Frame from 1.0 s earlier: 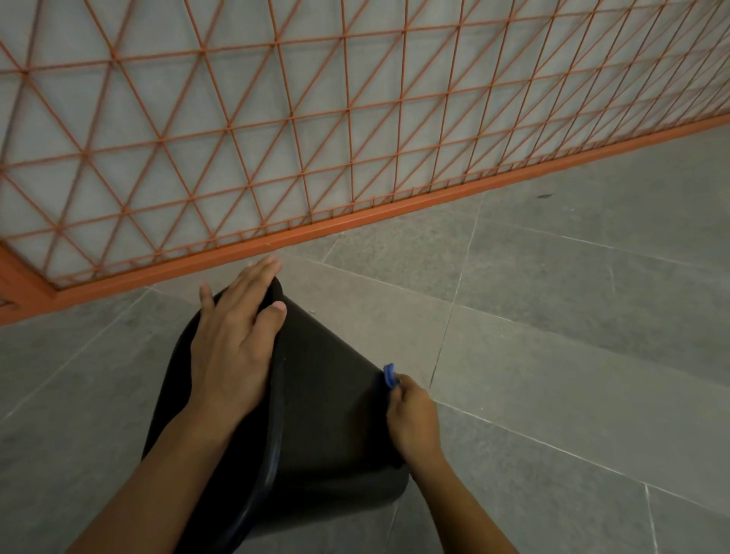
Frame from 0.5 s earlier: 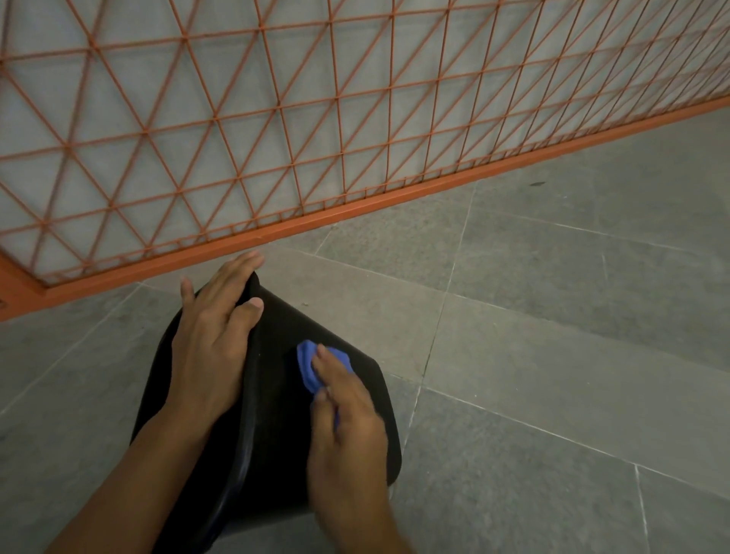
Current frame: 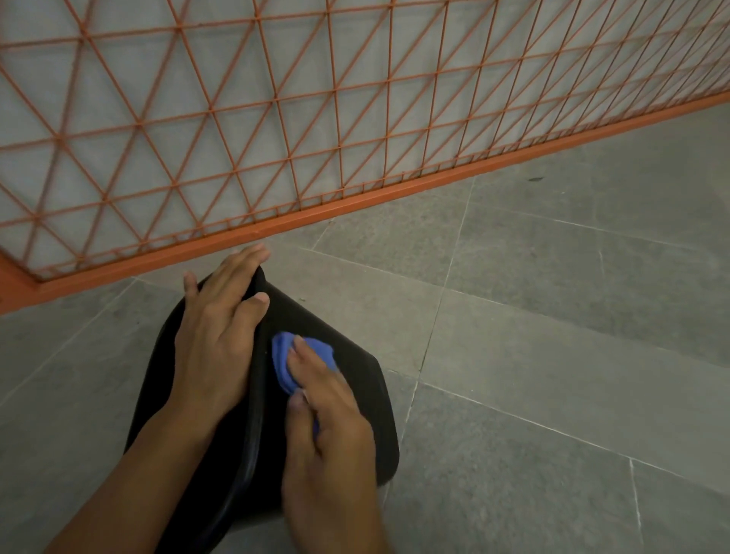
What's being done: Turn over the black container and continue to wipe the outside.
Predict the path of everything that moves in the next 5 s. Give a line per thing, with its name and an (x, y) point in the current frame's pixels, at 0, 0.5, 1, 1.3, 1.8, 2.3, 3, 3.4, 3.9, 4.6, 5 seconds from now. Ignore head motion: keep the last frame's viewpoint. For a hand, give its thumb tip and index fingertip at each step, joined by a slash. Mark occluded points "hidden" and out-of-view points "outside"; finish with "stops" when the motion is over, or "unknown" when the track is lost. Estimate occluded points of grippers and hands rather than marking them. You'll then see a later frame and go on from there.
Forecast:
black plastic container: (267, 411) (275, 404) (262, 410) (270, 411) (269, 409) (256, 403) (281, 412) (277, 409) (238, 427) (237, 424) (244, 422)
blue cloth: (299, 364) (387, 393) (299, 356) (309, 367) (370, 357) (282, 331) (329, 309) (387, 380) (332, 382) (280, 329) (348, 347)
left hand: (258, 294)/(269, 242) (269, 290)/(276, 238) (264, 289)/(277, 239) (276, 294)/(291, 243) (255, 294)/(270, 244) (252, 293)/(271, 244) (276, 300)/(279, 238) (268, 309)/(260, 234) (263, 320)/(260, 272) (242, 320)/(246, 276) (248, 349)/(256, 298)
right hand: (292, 385)/(288, 335) (394, 408)/(394, 387) (284, 372)/(274, 318) (276, 399)/(265, 336) (378, 367)/(371, 348) (269, 351)/(255, 299) (343, 313)/(323, 297) (394, 354)/(372, 359) (326, 390)/(310, 351) (271, 356)/(249, 307) (365, 345)/(343, 336)

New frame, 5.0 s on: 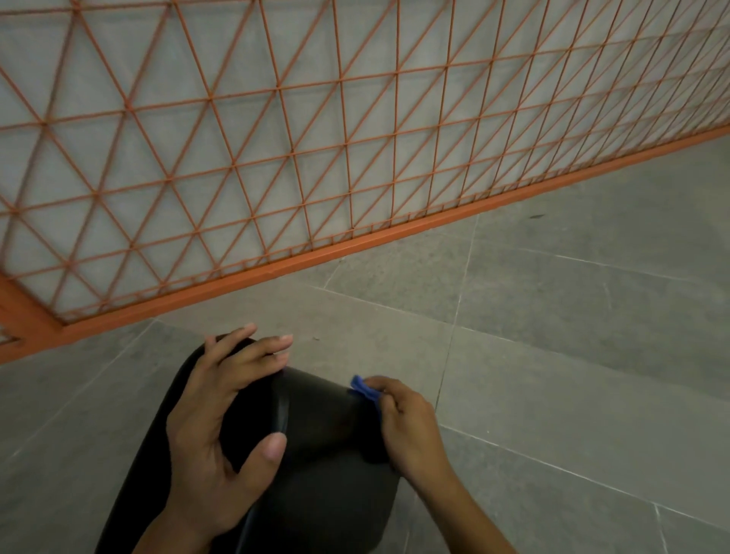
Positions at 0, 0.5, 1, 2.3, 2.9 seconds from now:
black plastic container: (265, 468) (265, 471) (284, 458) (258, 494) (258, 494)
blue cloth: (366, 391) (330, 377) (429, 464) (520, 401) (442, 388)
left hand: (289, 406)/(289, 353) (313, 389)/(308, 340) (369, 378)/(371, 324) (500, 405)/(516, 398) (443, 405)/(418, 388)
right hand: (383, 389)/(361, 379) (332, 396)/(309, 353) (407, 411)/(408, 437) (535, 400)/(506, 364) (447, 398)/(440, 380)

